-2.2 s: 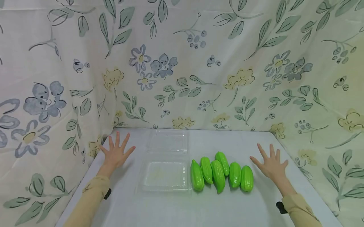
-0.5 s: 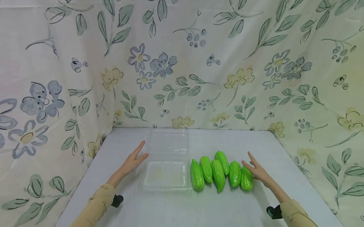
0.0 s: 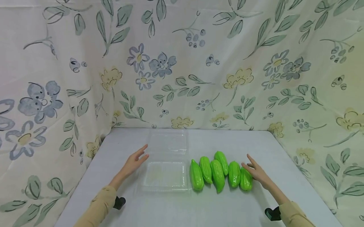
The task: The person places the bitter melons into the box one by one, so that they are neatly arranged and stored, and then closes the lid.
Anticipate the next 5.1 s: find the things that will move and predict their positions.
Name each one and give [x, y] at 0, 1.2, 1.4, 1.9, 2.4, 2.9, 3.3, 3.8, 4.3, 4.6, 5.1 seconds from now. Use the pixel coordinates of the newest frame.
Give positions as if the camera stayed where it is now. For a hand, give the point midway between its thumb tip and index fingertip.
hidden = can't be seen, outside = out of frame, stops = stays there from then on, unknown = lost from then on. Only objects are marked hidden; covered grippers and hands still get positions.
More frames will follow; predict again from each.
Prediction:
green bitter melon: [246, 178] [246, 178] [246, 178] [246, 177] [246, 177] [246, 177] [246, 178] [248, 177] [250, 174] [248, 170] [243, 165]
right hand: [246, 160] [246, 167] [246, 167] [246, 167] [246, 167] [246, 168] [247, 168] [250, 167] [253, 164] [251, 160] [246, 156]

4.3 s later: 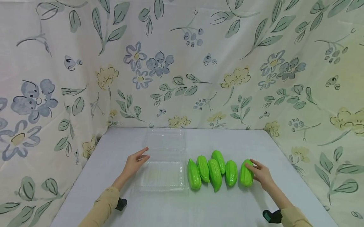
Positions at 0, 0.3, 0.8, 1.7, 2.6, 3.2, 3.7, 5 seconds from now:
green bitter melon: [246, 173] [245, 169] [240, 164] [223, 158] [204, 158] [192, 158] [186, 158] [165, 164]
right hand: [249, 163] [248, 159] [243, 155] [226, 148] [208, 148] [195, 147] [189, 148] [168, 155]

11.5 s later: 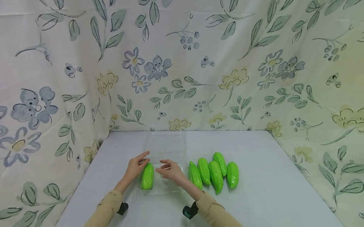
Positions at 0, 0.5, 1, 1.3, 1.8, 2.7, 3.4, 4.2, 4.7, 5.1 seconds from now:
right hand: [157, 167] [159, 167] [162, 169] [164, 169] [171, 165] [183, 166] [205, 159] [227, 152] [237, 154] [236, 160]

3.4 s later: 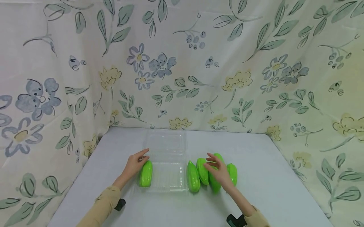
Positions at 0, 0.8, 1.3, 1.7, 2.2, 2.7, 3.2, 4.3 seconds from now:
right hand: [206, 160] [228, 153] [237, 156] [235, 162] [232, 167] [231, 168] [231, 168] [234, 162]

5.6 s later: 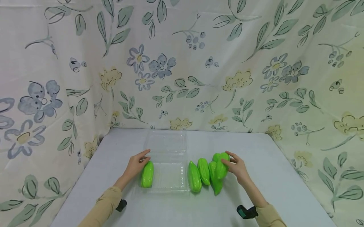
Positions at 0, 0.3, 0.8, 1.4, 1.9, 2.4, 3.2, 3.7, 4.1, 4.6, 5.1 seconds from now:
green bitter melon: [222, 166] [220, 166] [214, 166] [207, 166] [200, 166] [192, 169] [181, 171] [176, 169] [172, 169] [168, 171] [165, 172]
right hand: [224, 157] [222, 156] [216, 156] [209, 155] [203, 156] [193, 159] [184, 161] [178, 159] [175, 159] [170, 162] [167, 163]

